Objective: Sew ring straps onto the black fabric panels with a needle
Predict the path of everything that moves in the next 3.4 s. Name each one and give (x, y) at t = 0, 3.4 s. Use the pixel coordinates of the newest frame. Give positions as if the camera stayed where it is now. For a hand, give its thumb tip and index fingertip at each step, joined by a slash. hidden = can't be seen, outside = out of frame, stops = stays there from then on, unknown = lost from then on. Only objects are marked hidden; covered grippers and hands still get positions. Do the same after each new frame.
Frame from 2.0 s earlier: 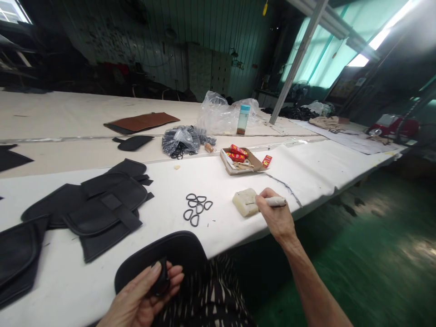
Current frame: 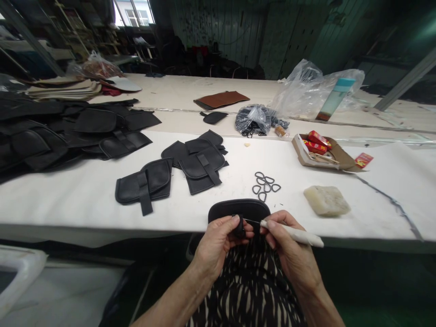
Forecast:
white-handled needle awl: (290, 233) (324, 262)
black fabric panel with ring strap: (239, 214) (164, 192)
left hand: (241, 216)/(249, 225) (185, 213)/(198, 210)
right hand: (269, 221)/(269, 227) (300, 245)/(292, 238)

